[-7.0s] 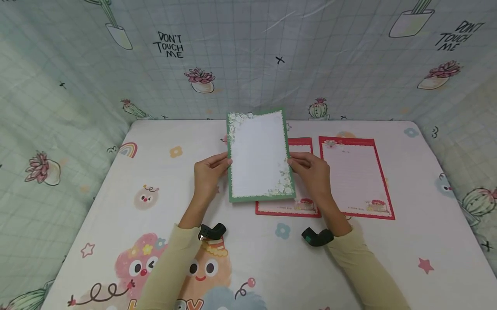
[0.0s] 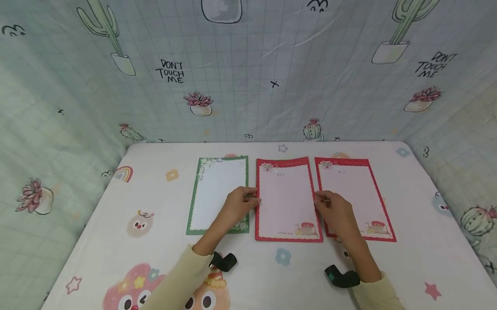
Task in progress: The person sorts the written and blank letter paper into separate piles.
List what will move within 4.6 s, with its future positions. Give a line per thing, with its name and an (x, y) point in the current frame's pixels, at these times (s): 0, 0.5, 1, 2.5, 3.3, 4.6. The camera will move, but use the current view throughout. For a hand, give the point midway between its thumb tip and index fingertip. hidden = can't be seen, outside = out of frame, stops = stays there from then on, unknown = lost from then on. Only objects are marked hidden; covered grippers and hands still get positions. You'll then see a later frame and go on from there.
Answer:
red-bordered written letter paper: (286, 198) (286, 201) (290, 196) (337, 192) (347, 193) (354, 193)
left hand: (257, 196) (260, 195) (259, 193) (303, 189) (314, 190) (322, 189)
right hand: (315, 199) (312, 199) (320, 196) (371, 193) (381, 192) (389, 191)

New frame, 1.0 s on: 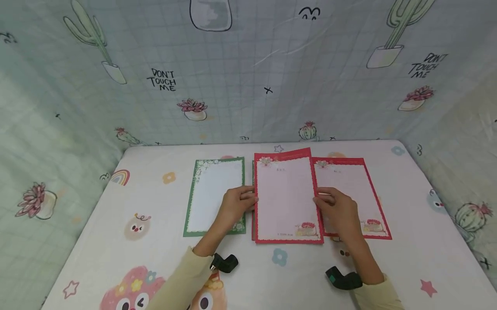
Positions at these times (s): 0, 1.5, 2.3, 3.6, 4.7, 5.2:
red-bordered written letter paper: (286, 196) (333, 191) (342, 192) (350, 192) stops
left hand: (256, 194) (299, 189) (310, 190) (318, 189) stops
right hand: (316, 195) (366, 192) (376, 190) (384, 190) (377, 189) (380, 191)

